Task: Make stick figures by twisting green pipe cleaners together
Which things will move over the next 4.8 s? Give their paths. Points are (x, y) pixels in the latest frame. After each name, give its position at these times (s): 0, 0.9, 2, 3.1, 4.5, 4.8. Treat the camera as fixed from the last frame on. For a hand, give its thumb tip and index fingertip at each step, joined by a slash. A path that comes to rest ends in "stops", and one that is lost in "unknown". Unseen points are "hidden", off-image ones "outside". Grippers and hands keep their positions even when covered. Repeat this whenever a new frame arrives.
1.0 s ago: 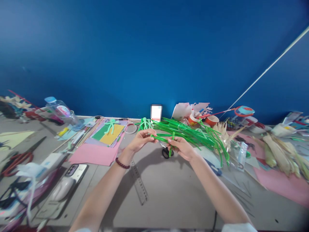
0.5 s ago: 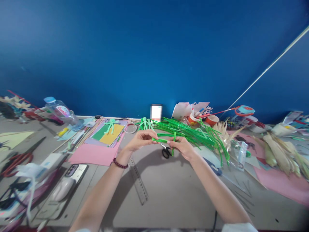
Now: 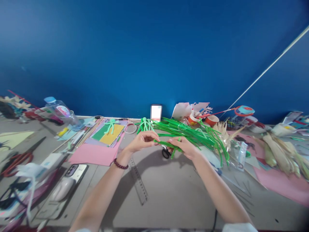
green pipe cleaner stick figure: (171, 146) (171, 146) (169, 147) (152, 138) (149, 147) (150, 147)
left hand: (157, 145)/(159, 142) (159, 144)/(160, 142) (163, 144)/(161, 149) (155, 133)/(156, 139) (151, 147)/(151, 146) (151, 147)/(150, 144)
right hand: (169, 140)/(165, 144) (166, 146)/(164, 146) (165, 149)/(164, 144) (168, 138)/(166, 136) (154, 144)/(151, 144) (155, 145)/(152, 144)

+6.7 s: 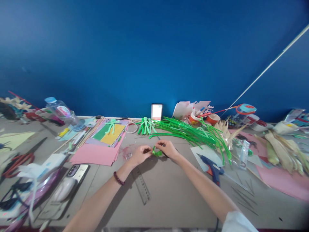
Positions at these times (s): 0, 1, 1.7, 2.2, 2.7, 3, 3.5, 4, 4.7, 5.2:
green pipe cleaner stick figure: (156, 151) (154, 148) (150, 143) (147, 147) (149, 147) (148, 147) (149, 147) (152, 148) (153, 146) (154, 144)
left hand: (154, 153)/(154, 153) (150, 149)/(154, 149) (149, 144)/(148, 144) (149, 144)/(148, 144) (150, 144)/(150, 145) (149, 143)/(149, 145) (150, 144)/(149, 144) (153, 146)/(152, 147) stops
right hand: (156, 145)/(156, 147) (156, 146)/(156, 148) (153, 149)/(154, 154) (153, 147)/(153, 149) (157, 144)/(156, 146) (155, 147)/(154, 147) (152, 146)/(150, 146) (154, 145)/(152, 147) (156, 145)/(156, 149) (154, 146)/(153, 147)

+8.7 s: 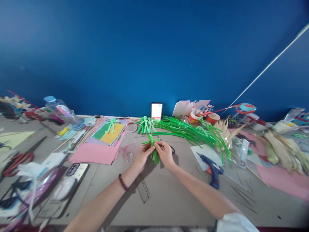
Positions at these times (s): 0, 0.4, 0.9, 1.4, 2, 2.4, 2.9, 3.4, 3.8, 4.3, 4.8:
left hand: (154, 147)/(153, 144) (154, 147)/(153, 144) (153, 145)/(152, 144) (151, 144)/(152, 147) (152, 145)/(151, 145) (152, 146)/(151, 146) (151, 145)/(151, 146) (153, 146)/(153, 144) (151, 144)/(147, 140) (150, 145)/(149, 144) (149, 143)/(151, 143)

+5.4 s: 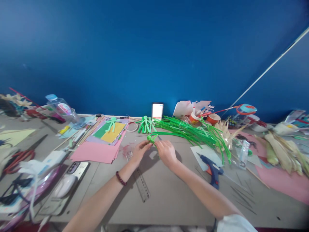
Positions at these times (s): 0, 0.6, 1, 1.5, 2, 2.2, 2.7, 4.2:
green pipe cleaner stick figure: (153, 141) (151, 146) (153, 147) (151, 140) (148, 146) (149, 147) (154, 149) (153, 148)
left hand: (152, 145)/(152, 143) (151, 145)/(150, 144) (152, 146)/(151, 147) (147, 140)/(149, 143) (153, 146)/(151, 149) stops

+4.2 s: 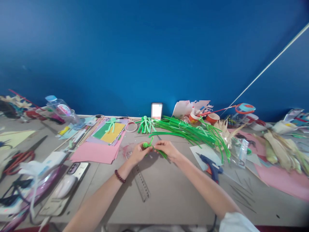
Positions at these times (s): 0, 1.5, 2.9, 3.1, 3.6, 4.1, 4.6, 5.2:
left hand: (153, 148)/(151, 150) (153, 151)/(151, 152) (149, 144)/(152, 142) (151, 144)/(152, 143) (152, 145)/(152, 144) (149, 142)/(150, 144) (156, 149)/(154, 147) (156, 150)/(153, 147)
right hand: (153, 147)/(155, 147) (153, 152)/(153, 153) (156, 145)/(154, 144) (156, 145)/(153, 145) (157, 145)/(153, 147) (153, 148)/(152, 150) (155, 145)/(154, 144) (153, 147)/(154, 146)

